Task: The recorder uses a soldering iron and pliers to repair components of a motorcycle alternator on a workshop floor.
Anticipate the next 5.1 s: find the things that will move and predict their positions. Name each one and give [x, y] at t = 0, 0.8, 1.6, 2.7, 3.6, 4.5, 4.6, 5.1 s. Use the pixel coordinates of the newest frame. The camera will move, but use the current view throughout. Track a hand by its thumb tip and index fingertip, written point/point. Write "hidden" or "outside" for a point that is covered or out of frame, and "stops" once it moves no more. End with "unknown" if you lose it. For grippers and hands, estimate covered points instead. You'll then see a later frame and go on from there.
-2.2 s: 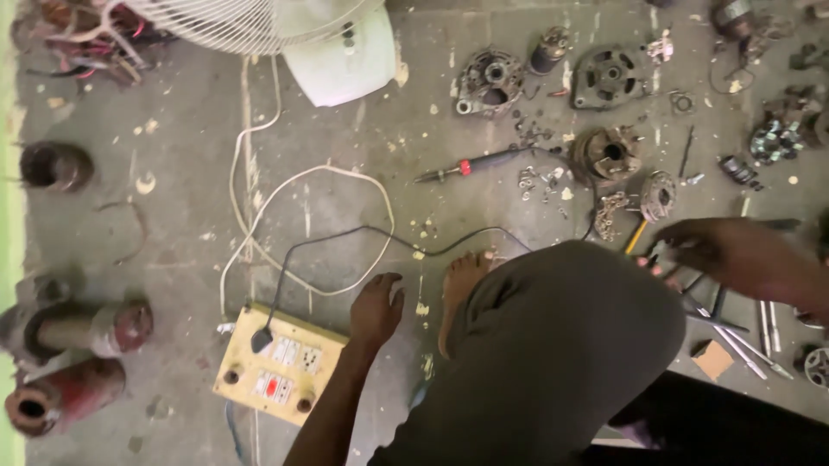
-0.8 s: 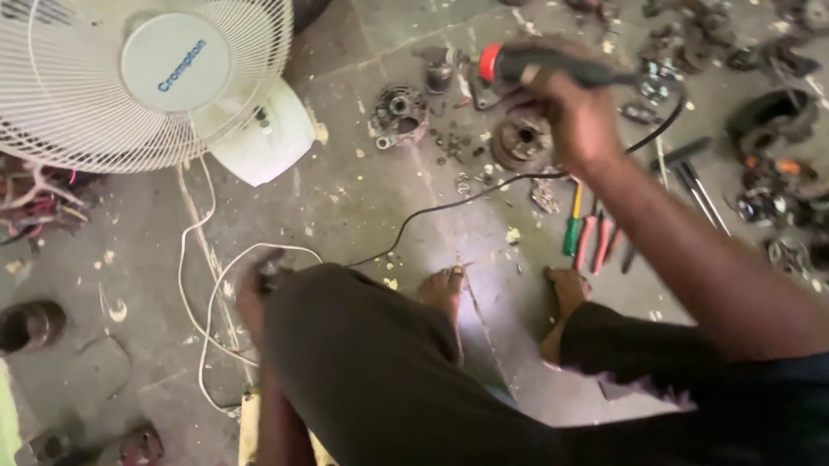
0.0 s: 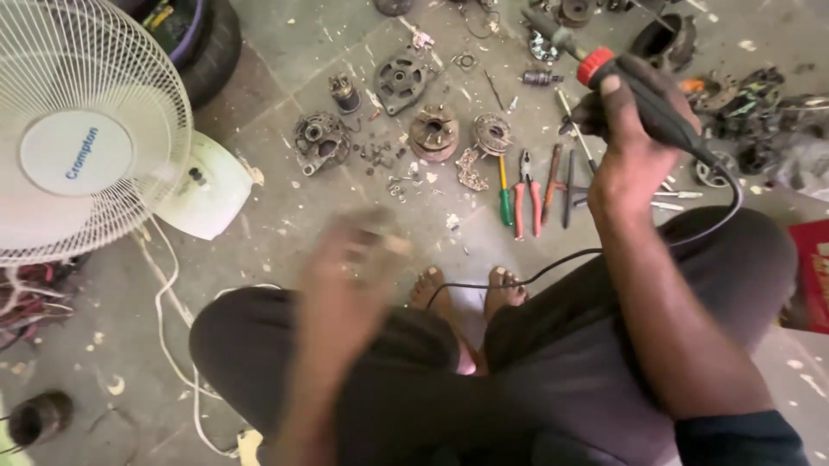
soldering iron with black handle and red collar: [606, 75] [591, 99] [521, 129] [564, 129] [589, 132] [558, 118] [556, 115] [539, 105]
left hand: [399, 256]/[387, 218] [520, 276]/[519, 254] [518, 287]/[510, 273] [509, 284]/[506, 273] [509, 285]/[504, 270] [512, 286]/[507, 271] [509, 283]/[505, 269] [340, 118]/[323, 106]
right hand: [617, 81]/[634, 56] [601, 108]/[609, 93] [530, 147]/[535, 126] [591, 131]/[575, 130] [625, 120]/[608, 153] [572, 133]/[575, 114] [572, 130]/[575, 111] [559, 122]/[566, 107]

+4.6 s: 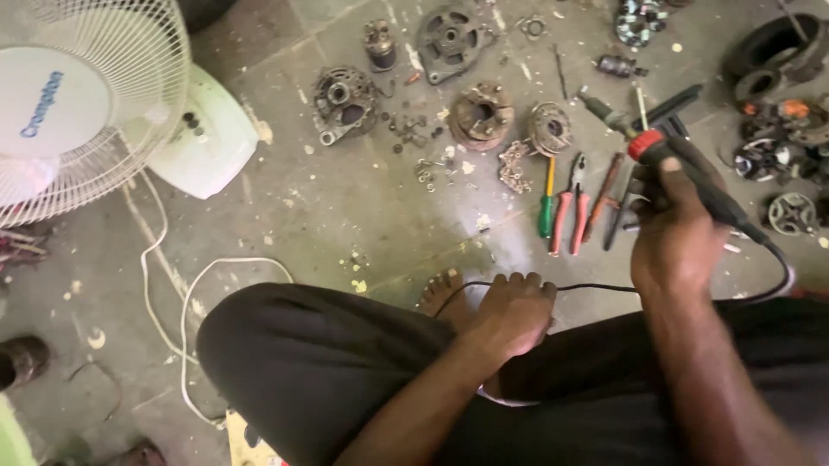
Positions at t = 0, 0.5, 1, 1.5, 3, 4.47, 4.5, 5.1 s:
soldering iron with black handle and red collar: [655, 153] [637, 142] [648, 185] [633, 128] [638, 256] [622, 267] [621, 266] [589, 285]
black cylindrical solenoid with brass terminals: [380, 45] [380, 45] [356, 23] [380, 89] [388, 277] [403, 295] [402, 293] [378, 274]
left hand: [542, 316]/[539, 297] [373, 87]/[354, 69] [373, 29]/[344, 11] [406, 99]/[365, 64] [376, 262]/[401, 209] [427, 310]/[408, 245] [425, 308]/[408, 245] [399, 284]/[388, 227]
right hand: [669, 170]/[675, 142] [654, 159]/[665, 135] [667, 201]/[671, 183] [649, 150]/[653, 127] [696, 271]/[666, 243] [674, 270]/[660, 264] [673, 269]/[659, 263] [624, 304]/[626, 278]

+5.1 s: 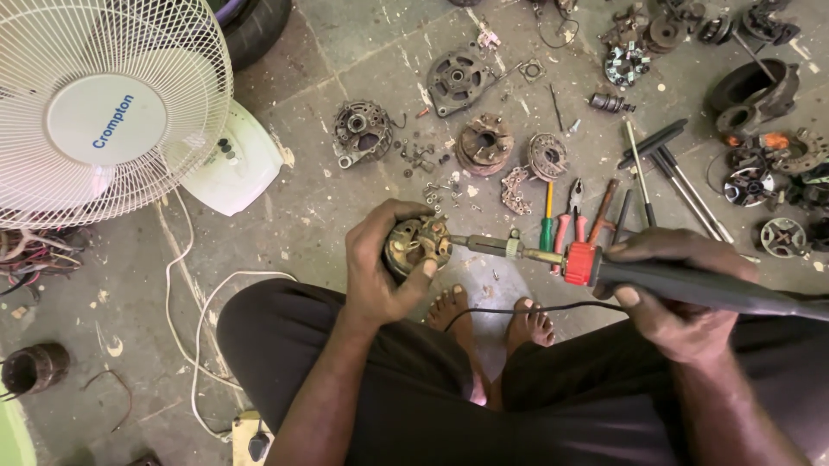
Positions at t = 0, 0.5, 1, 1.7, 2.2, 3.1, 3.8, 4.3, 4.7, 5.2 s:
soldering iron with black handle and red collar: [597, 268] [592, 269] [592, 267] [592, 270] [590, 263] [589, 266] [581, 268] [571, 267] [565, 267] [557, 261]
black cylindrical solenoid with brass terminals: [417, 249] [412, 248] [411, 247] [411, 247] [407, 246] [407, 246] [405, 246] stops
left hand: [433, 260]/[423, 214] [430, 257]/[420, 212] [424, 258]/[419, 213] [424, 254]/[422, 213] [419, 254]/[420, 211] [418, 253]/[420, 215] [418, 251]/[419, 215] [419, 249]/[417, 213] [417, 247]/[416, 211] [418, 241]/[416, 210]
right hand: [628, 283]/[629, 260] [621, 294]/[626, 264] [618, 301]/[621, 273] [626, 306]/[624, 274] [626, 293]/[628, 257] [627, 293]/[630, 262] [613, 292]/[618, 270] [597, 289]/[605, 265] [597, 288]/[602, 263] [583, 283]/[590, 256]

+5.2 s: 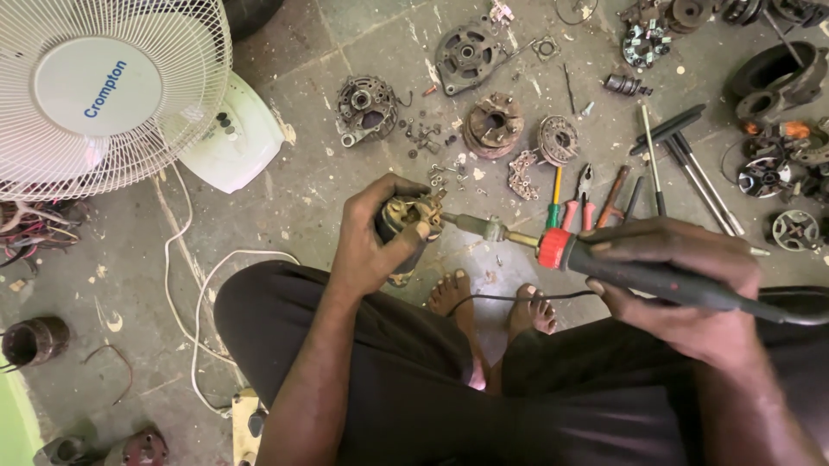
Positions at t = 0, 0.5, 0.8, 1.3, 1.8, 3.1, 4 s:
soldering iron with black handle and red collar: [570, 252] [553, 238] [546, 231] [547, 230] [541, 228] [584, 176] [625, 155]
black cylindrical solenoid with brass terminals: [407, 229] [403, 227] [399, 224] [399, 225] [399, 223] [373, 201] [348, 157]
left hand: [425, 228]/[423, 196] [418, 224]/[417, 197] [415, 217]/[414, 196] [414, 220]/[409, 195] [412, 216]/[408, 194] [390, 207]/[360, 192] [334, 141]/[344, 113]
right hand: [596, 276]/[605, 248] [583, 267]/[585, 230] [568, 257]/[574, 224] [569, 258]/[574, 224] [563, 256]/[570, 221] [600, 204]/[613, 171] [644, 190]/[668, 155]

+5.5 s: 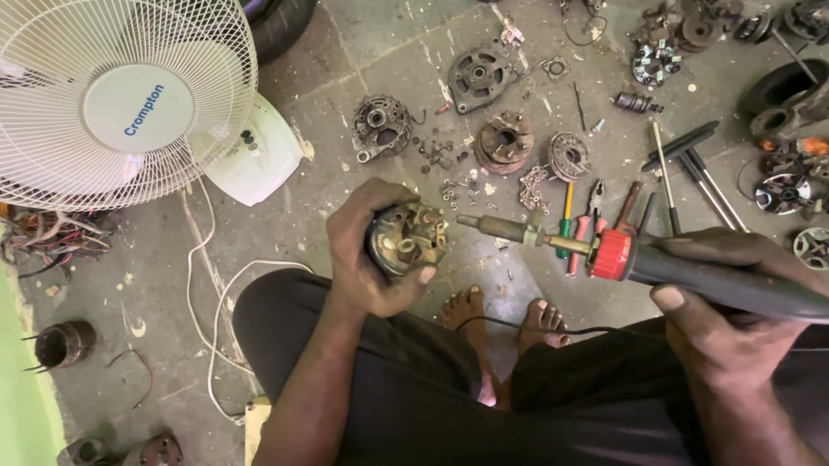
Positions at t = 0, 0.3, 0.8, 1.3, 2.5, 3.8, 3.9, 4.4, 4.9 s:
soldering iron with black handle and red collar: [631, 259] [635, 262] [681, 218] [667, 199] [435, 225] stops
black cylindrical solenoid with brass terminals: [407, 241] [410, 244] [397, 234] [391, 235] [384, 219] [432, 259] [433, 260] [439, 279] [446, 283]
red-handled pliers: [588, 225] [588, 225] [588, 225] [588, 225] [588, 225] [702, 95] [706, 137] [619, 261] [625, 268]
left hand: [433, 261]/[408, 197] [437, 264]/[415, 199] [377, 230]/[399, 182] [355, 226]/[402, 178] [378, 219]/[386, 166] [431, 277]/[465, 204] [431, 280]/[463, 206] [442, 301]/[480, 237] [458, 312]/[484, 244]
right hand: [662, 284]/[688, 250] [671, 288]/[696, 261] [722, 253]/[734, 250] [712, 224]/[721, 221] [544, 184]/[550, 180] [659, 150]/[672, 142] [667, 192]/[685, 173] [648, 310]/[625, 267] [656, 314]/[632, 277]

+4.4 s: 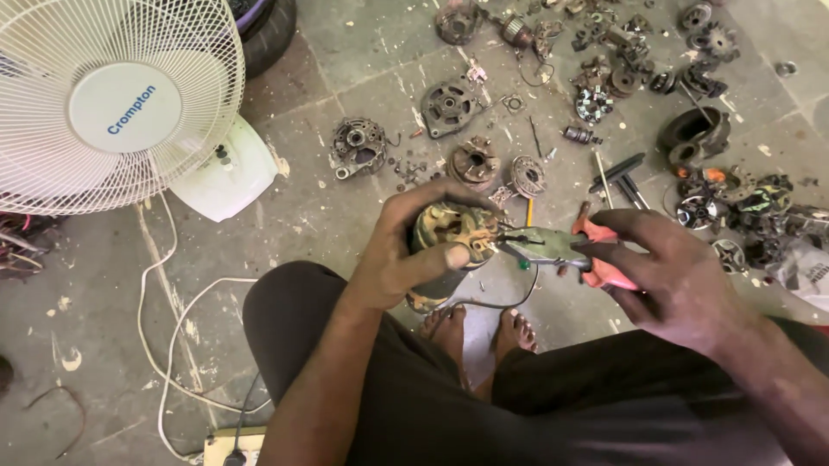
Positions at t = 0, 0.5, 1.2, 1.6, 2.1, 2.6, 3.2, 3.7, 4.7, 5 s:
black cylindrical solenoid with brass terminals: [451, 246] [456, 250] [462, 257] [459, 256] [468, 265] [468, 268] [474, 271] stops
red-handled pliers: [576, 250] [580, 256] [585, 266] [586, 276] [596, 284] [600, 286] [612, 285] [610, 294] [589, 302] [594, 299]
left hand: [459, 260]/[481, 212] [472, 270]/[485, 217] [472, 275]/[496, 228] [476, 275]/[491, 227] [484, 291]/[507, 245] [480, 295]/[504, 247] [491, 302]/[512, 258] [496, 307]/[512, 263] [483, 295]/[519, 258] [489, 283]/[518, 255]
right hand: [607, 281]/[590, 242] [612, 286]/[594, 253] [626, 290]/[607, 264] [635, 311]/[611, 280] [647, 314]/[617, 280] [653, 313]/[623, 288] [660, 302]/[659, 270] [664, 303]/[648, 293] [610, 331]/[599, 299] [609, 327]/[608, 301]

